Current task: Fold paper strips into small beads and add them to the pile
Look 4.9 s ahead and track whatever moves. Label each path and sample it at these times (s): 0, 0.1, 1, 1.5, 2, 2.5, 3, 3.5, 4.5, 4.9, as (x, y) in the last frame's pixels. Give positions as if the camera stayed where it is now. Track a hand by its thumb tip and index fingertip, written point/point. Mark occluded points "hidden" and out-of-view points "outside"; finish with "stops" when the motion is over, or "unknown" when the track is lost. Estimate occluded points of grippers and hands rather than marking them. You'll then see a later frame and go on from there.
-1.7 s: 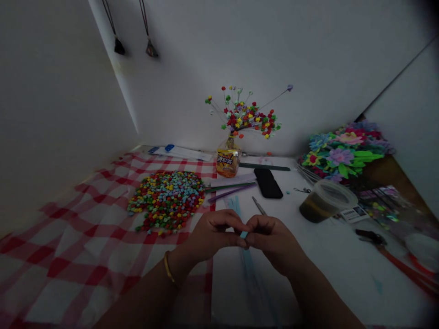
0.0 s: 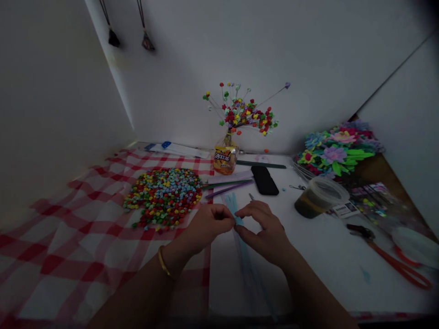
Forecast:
left hand: (233, 223)/(234, 226) (233, 225)/(234, 227) (236, 223)/(238, 225) (236, 220)/(236, 224) (238, 217)/(237, 218) (239, 220)/(236, 222) (242, 221)/(241, 215) (241, 218)/(239, 216) (242, 221)/(240, 222) (242, 220)/(241, 215)
right hand: (239, 225)/(236, 217) (239, 225)/(237, 219) (243, 227)/(241, 219) (241, 227)/(241, 220) (242, 217)/(243, 217) (243, 217)/(245, 219) (245, 216)/(248, 219) (244, 218)/(246, 220) (245, 224)/(245, 226) (248, 224)/(240, 226)

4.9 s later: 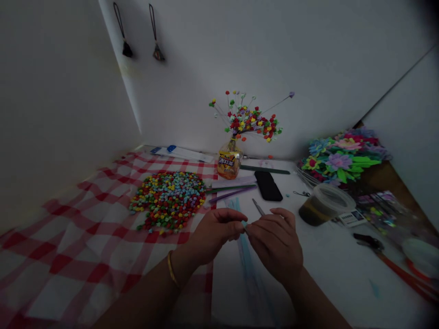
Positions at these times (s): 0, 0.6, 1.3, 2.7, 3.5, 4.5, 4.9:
right hand: (252, 230)/(244, 231) (252, 227)/(253, 229) (251, 224)/(253, 226) (252, 224)/(251, 227) (251, 227)/(250, 231) (248, 224)/(247, 228) (247, 221)/(246, 227)

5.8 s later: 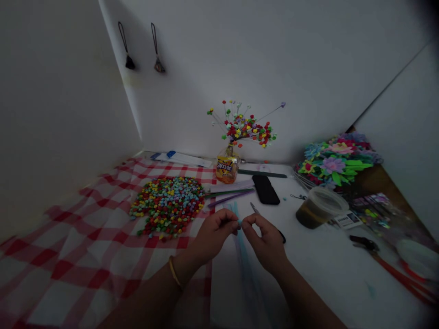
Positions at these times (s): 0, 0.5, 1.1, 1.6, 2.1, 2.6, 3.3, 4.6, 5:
left hand: (239, 223)/(239, 223) (241, 223)/(240, 222) (242, 227)/(241, 224) (244, 230)/(242, 221) (244, 231)/(240, 221) (244, 233)/(240, 223) stops

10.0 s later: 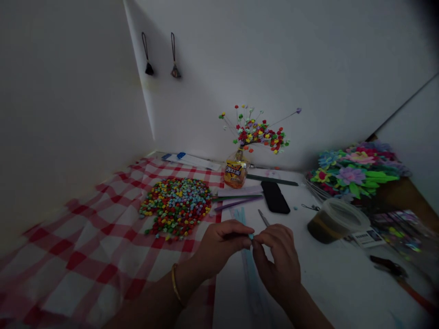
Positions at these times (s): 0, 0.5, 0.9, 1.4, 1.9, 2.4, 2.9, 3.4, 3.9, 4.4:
left hand: (252, 243)/(254, 233) (252, 245)/(252, 234) (252, 244)/(252, 238) (253, 245)/(249, 237) (251, 244)/(249, 236) (250, 247)/(251, 235) (250, 246)/(255, 239) (253, 243)/(252, 241) stops

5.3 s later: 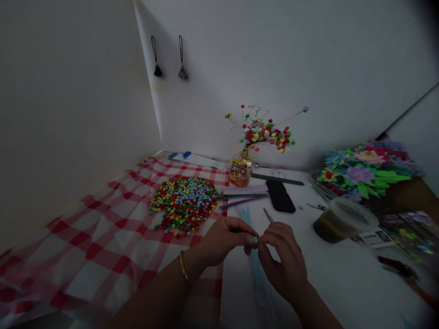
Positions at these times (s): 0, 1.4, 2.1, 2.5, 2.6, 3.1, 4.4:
left hand: (257, 243)/(258, 238) (257, 237)/(256, 239) (257, 244)/(257, 248) (256, 239)/(256, 242) (256, 242)/(255, 245) (255, 247)/(255, 249) (259, 242)/(257, 235)

